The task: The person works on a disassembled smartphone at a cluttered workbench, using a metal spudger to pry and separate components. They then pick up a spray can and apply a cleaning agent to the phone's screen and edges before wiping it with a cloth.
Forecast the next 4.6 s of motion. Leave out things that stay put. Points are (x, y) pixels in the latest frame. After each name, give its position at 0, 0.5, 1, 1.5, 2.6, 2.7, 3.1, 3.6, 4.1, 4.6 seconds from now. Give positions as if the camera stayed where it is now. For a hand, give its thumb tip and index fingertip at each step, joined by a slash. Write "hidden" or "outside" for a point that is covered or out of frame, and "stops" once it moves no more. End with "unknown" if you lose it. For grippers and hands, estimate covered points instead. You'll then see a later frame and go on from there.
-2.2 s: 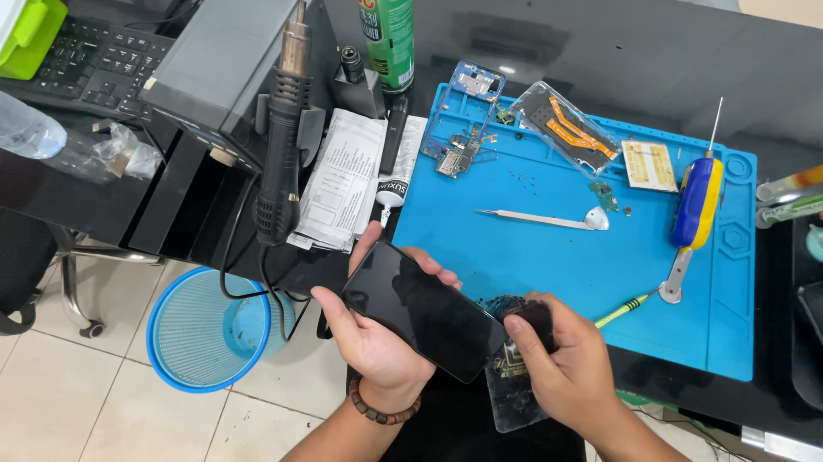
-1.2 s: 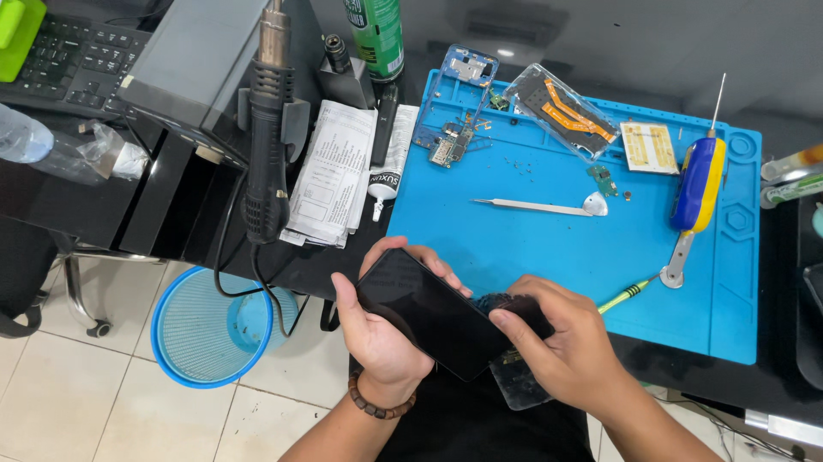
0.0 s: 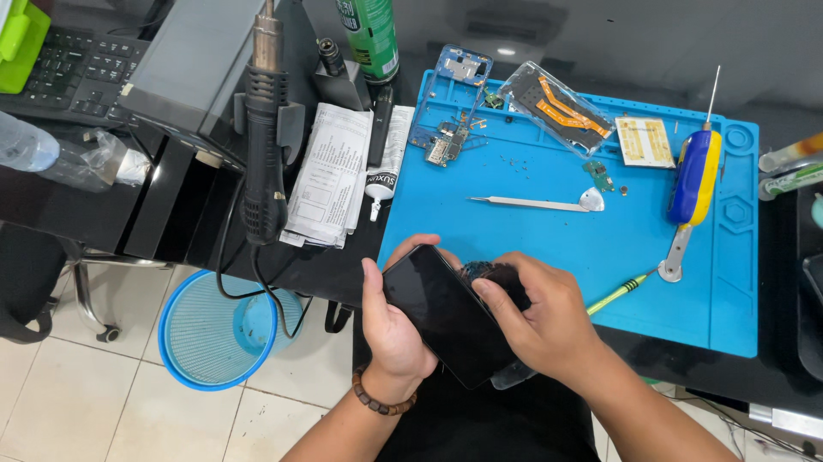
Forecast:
black smartphone: (447, 316) (433, 299) (400, 266) (407, 260) (499, 224) (499, 227) (498, 236) (505, 233) (510, 232) (514, 231)
dark translucent plastic pry card: (504, 314) (510, 331) (506, 329) (524, 335) (601, 255) (583, 247) (559, 247) (532, 246) (528, 249) (518, 251)
left hand: (366, 266)/(441, 250) (353, 248)/(422, 233) (295, 253)/(355, 200) (304, 232)/(372, 183) (443, 253)/(439, 245) (457, 256)/(447, 239) (487, 262)/(502, 226) (494, 247)/(509, 222) (499, 243)/(513, 221) (506, 239)/(515, 221)
right hand: (481, 292)/(486, 290) (491, 303)/(492, 306) (506, 293)/(502, 291) (499, 304)/(513, 316) (565, 236)/(583, 225) (552, 237)/(573, 232) (517, 249)/(527, 234) (517, 265)/(535, 260) (513, 269)/(534, 268) (511, 271)/(529, 272)

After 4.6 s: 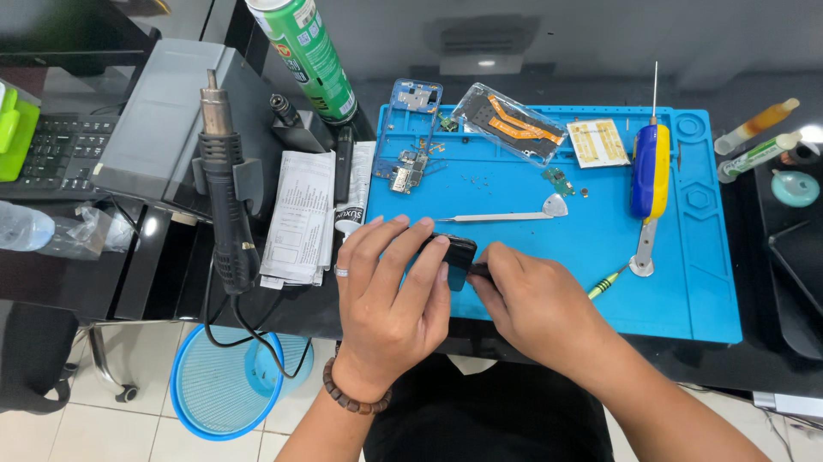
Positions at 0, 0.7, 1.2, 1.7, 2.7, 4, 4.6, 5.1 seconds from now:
black smartphone: (449, 258) (448, 257) (440, 268) (443, 275) (425, 269) (426, 270) (450, 343) (471, 351)
dark translucent plastic pry card: (480, 269) (477, 275) (470, 290) (472, 293) (486, 285) (486, 284) (499, 329) (506, 329)
left hand: (441, 267)/(448, 248) (442, 267)/(448, 249) (437, 300)/(439, 278) (431, 314)/(433, 294) (428, 308)/(434, 281) (375, 270)/(421, 237) (414, 321)/(476, 342) (451, 327)/(502, 373)
right hand: (475, 289)/(492, 289) (474, 292)/(492, 292) (478, 301)/(490, 311) (483, 303)/(489, 311) (472, 298)/(483, 294) (467, 275)/(477, 260) (483, 290)/(487, 266) (455, 314)/(446, 289)

